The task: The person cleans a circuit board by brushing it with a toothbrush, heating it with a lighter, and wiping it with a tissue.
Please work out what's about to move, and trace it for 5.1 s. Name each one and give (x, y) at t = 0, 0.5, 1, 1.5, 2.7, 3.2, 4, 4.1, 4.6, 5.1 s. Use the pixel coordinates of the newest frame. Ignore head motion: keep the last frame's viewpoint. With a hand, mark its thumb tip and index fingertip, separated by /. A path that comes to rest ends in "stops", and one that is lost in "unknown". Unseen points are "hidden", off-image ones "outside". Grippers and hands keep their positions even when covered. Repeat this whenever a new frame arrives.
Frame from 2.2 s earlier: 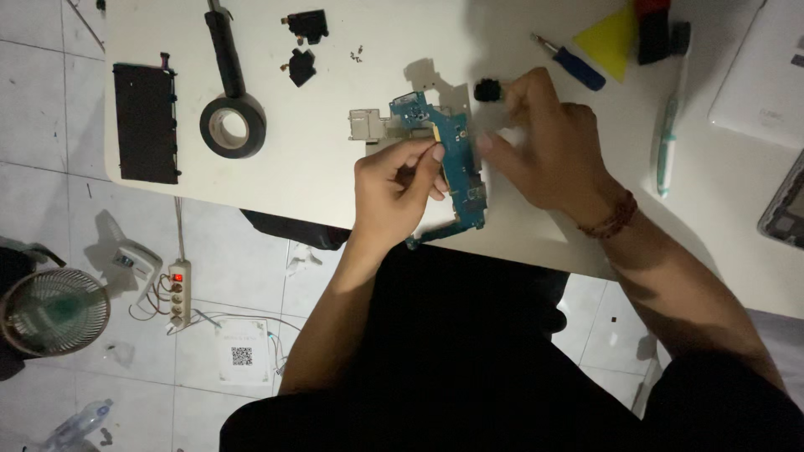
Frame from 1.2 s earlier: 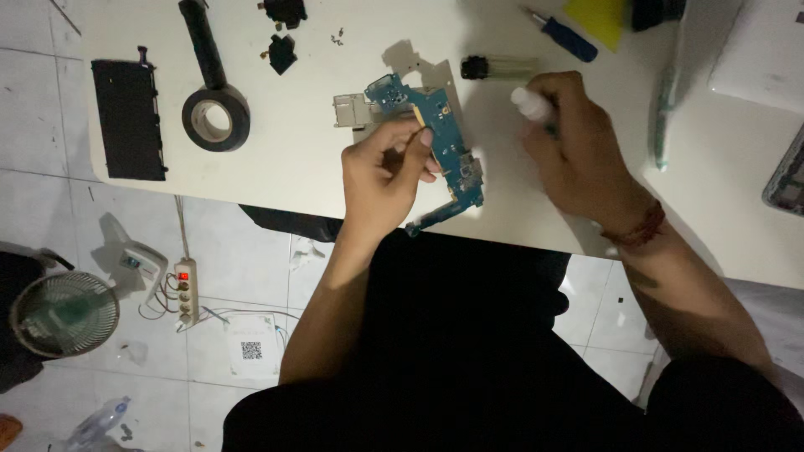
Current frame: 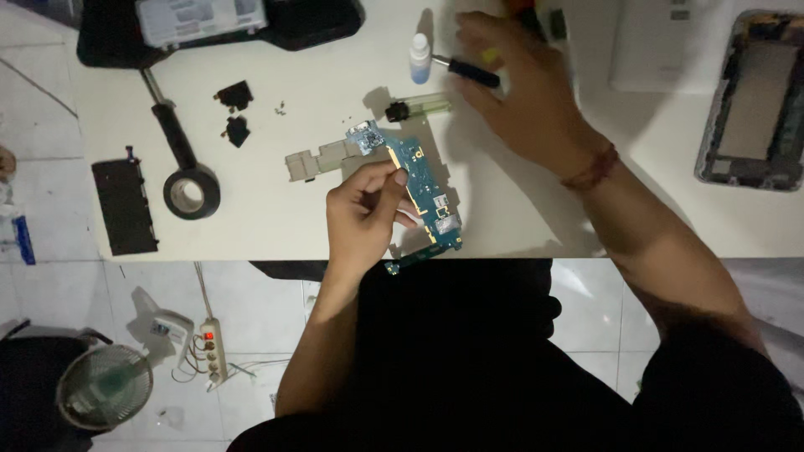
blue-green circuit board: (425, 188) (462, 191) (477, 188) (464, 195) (361, 219) (356, 216) (343, 218) (342, 216) (352, 219) (349, 221)
white and green toothbrush: (562, 38) (562, 38) (597, 84) (624, 95) (413, 137) (412, 170) (378, 197) (362, 195) (355, 167) (376, 166)
left hand: (401, 175)/(406, 171) (444, 178)/(448, 173) (460, 178)/(464, 169) (451, 191)/(455, 175) (348, 268)/(314, 225) (344, 248)/(320, 223) (345, 253)/(317, 225) (347, 256)/(312, 213) (336, 249)/(283, 202) (340, 255)/(284, 206)
right hand: (460, 86)/(470, 34) (601, 118)/(607, 113) (603, 127)/(621, 131) (619, 118)/(625, 105) (441, 148)/(433, 130) (424, 175)/(443, 160) (403, 199)/(404, 184) (384, 196)/(389, 179) (369, 170)/(372, 147) (389, 164)/(406, 150)

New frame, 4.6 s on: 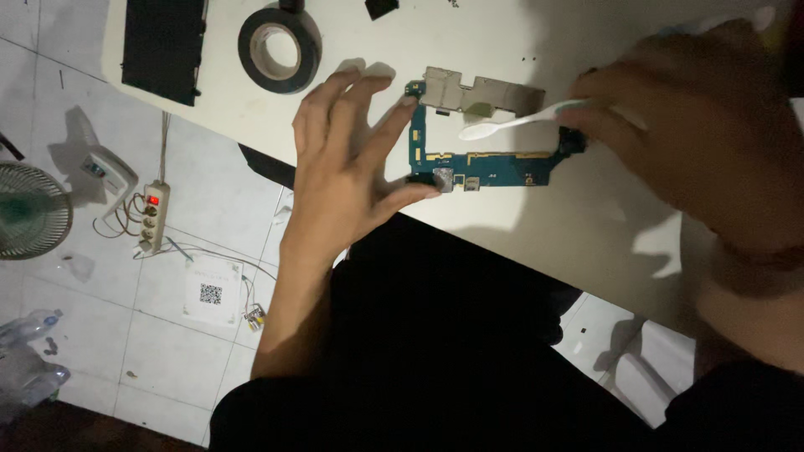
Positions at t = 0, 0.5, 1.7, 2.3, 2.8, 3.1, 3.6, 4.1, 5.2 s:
blue-green circuit board: (487, 171) (482, 171) (490, 176) (491, 177) (492, 182) (493, 186) (508, 173) stops
white and green toothbrush: (553, 113) (559, 121) (528, 139) (521, 142) (521, 127) (502, 139) (514, 139) (519, 131) (551, 80)
left hand: (441, 196)/(407, 108) (447, 206)/(403, 113) (424, 204)/(427, 127) (427, 207)/(431, 125) (428, 215)/(436, 133) (430, 229)/(439, 137) (437, 221)/(443, 144) (445, 235)/(422, 87) (445, 221)/(419, 100)
right hand: (562, 125)/(581, 96) (574, 126)/(593, 117) (523, 158)/(556, 131) (521, 168)/(554, 137) (517, 149)/(546, 119) (500, 160)/(526, 130) (506, 158)/(532, 130) (519, 156)/(546, 120) (578, 98)/(600, 77)

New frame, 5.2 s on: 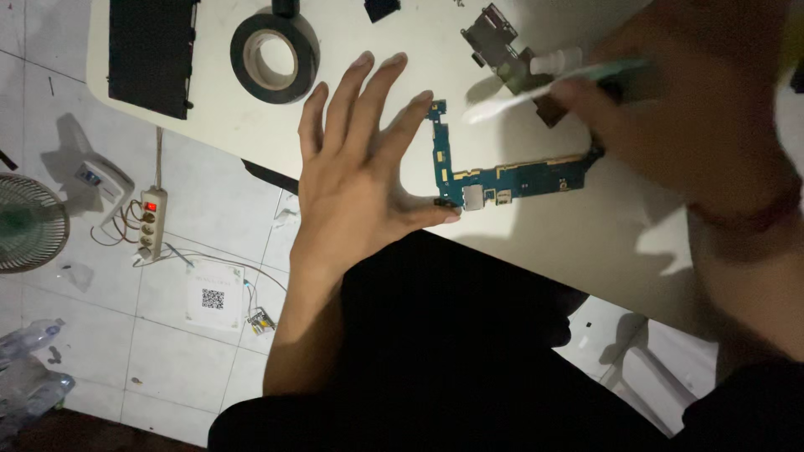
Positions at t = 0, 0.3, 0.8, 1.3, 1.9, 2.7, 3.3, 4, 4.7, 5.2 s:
white and green toothbrush: (559, 85) (519, 128) (516, 159) (529, 154) (522, 158) (530, 161) (560, 152) (554, 150) (539, 152) (578, 171)
left hand: (450, 228)/(425, 106) (451, 232)/(433, 109) (454, 234)/(439, 110) (453, 236)/(442, 110) (462, 261)/(435, 108) (462, 181)/(441, 112) stops
right hand: (587, 104)/(610, 83) (514, 151)/(541, 121) (508, 187)/(536, 154) (527, 181)/(559, 147) (516, 194)/(542, 155) (526, 196)/(551, 155) (569, 180)/(595, 133) (553, 179)/(576, 147) (536, 180)/(568, 146) (580, 194)/(609, 169)

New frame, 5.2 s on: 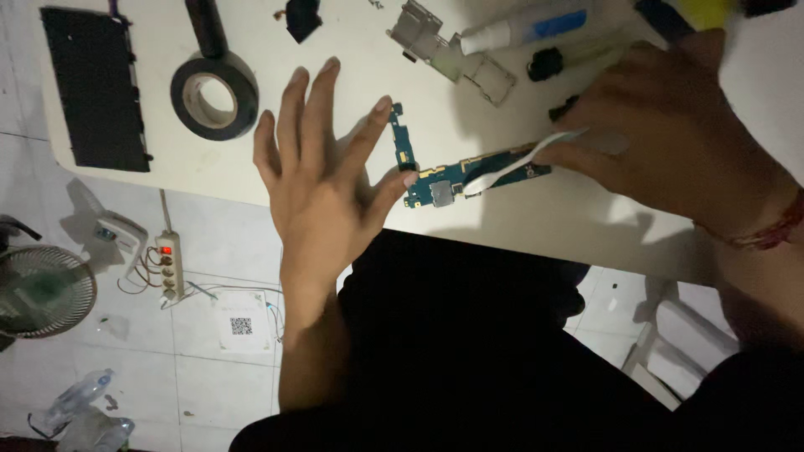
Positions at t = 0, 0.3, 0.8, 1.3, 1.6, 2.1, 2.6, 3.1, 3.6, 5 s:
white and green toothbrush: (543, 144) (514, 143) (530, 159) (556, 140) (544, 161) (549, 149) (577, 135) (575, 127) (592, 142) (596, 138)
right hand: (549, 169)/(575, 137) (518, 167)/(545, 141) (534, 182)/(563, 147) (567, 162)/(595, 131) (538, 189)/(568, 149) (548, 179)/(582, 138) (575, 159)/(610, 122) (578, 149)/(616, 118) (592, 158)/(621, 128) (589, 162)/(611, 132)

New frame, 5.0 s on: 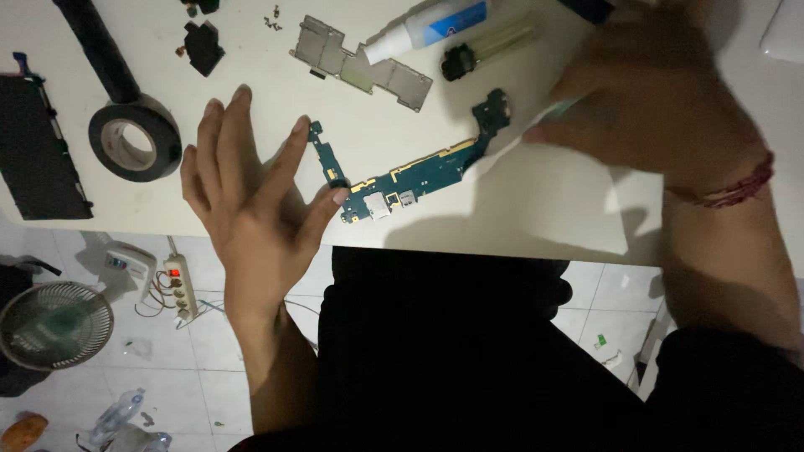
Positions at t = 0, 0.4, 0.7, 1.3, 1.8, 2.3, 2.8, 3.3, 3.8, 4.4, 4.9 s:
blue-green circuit board: (415, 180) (413, 181) (409, 184) (397, 184) (398, 188) (398, 191) (400, 192) (391, 197) (386, 203) (392, 203) (391, 219)
white and green toothbrush: (534, 123) (497, 143) (494, 127) (467, 135) (445, 114) (407, 135) (383, 150) (368, 120) (340, 91) (356, 72) (345, 118)
left hand: (352, 190)/(309, 130) (351, 192)/(305, 132) (350, 194)/(303, 135) (346, 189)/(298, 133) (339, 194)/(290, 136) (341, 195)/(295, 130) (361, 238)/(300, 136) (359, 248)/(293, 146) (352, 257)/(289, 148) (354, 256)/(295, 157) (360, 243)/(281, 134)
right hand: (532, 149)/(547, 115) (494, 173)/(509, 136) (492, 155)/(522, 121) (473, 164)/(492, 121) (451, 136)/(466, 94) (411, 161)/(421, 119) (394, 183)/(398, 137) (375, 147)/(385, 109) (353, 116)/(350, 66) (368, 99)/(377, 49) (356, 142)/(359, 99)

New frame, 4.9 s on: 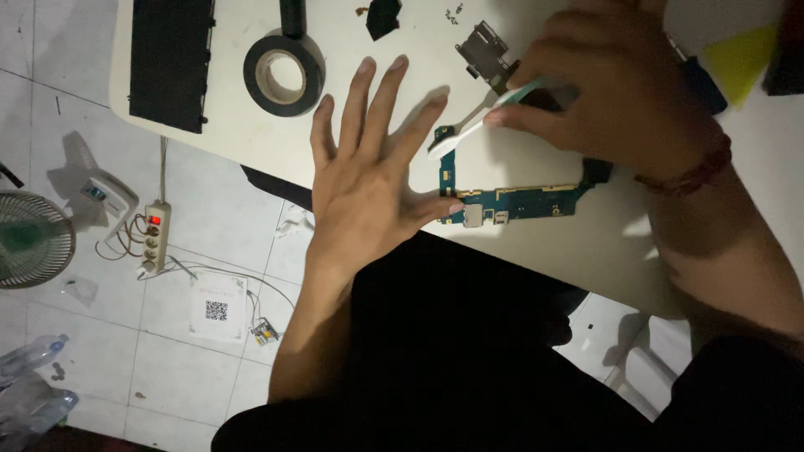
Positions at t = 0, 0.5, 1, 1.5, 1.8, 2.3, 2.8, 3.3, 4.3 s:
blue-green circuit board: (510, 203) (509, 218) (512, 204) (510, 201) (508, 198) (515, 197) (528, 174) (521, 180) (514, 178)
white and green toothbrush: (502, 103) (524, 88) (555, 110) (525, 122) (508, 171) (532, 176) (547, 192) (601, 164) (625, 145)
left hand: (461, 222)/(440, 99) (463, 221)/(438, 110) (467, 206)/(441, 96) (460, 232)/(447, 120) (462, 230)/(450, 123) (457, 232)/(453, 121) (472, 214)/(455, 125) (461, 209)/(465, 141) (499, 214)/(500, 166)
right hand: (500, 127)/(527, 90) (521, 117)/(548, 74) (565, 137)/(585, 108) (529, 135)/(547, 120) (510, 190)/(526, 170) (532, 196)/(552, 176) (543, 218)/(557, 193) (604, 175)/(626, 162) (627, 158)/(661, 146)

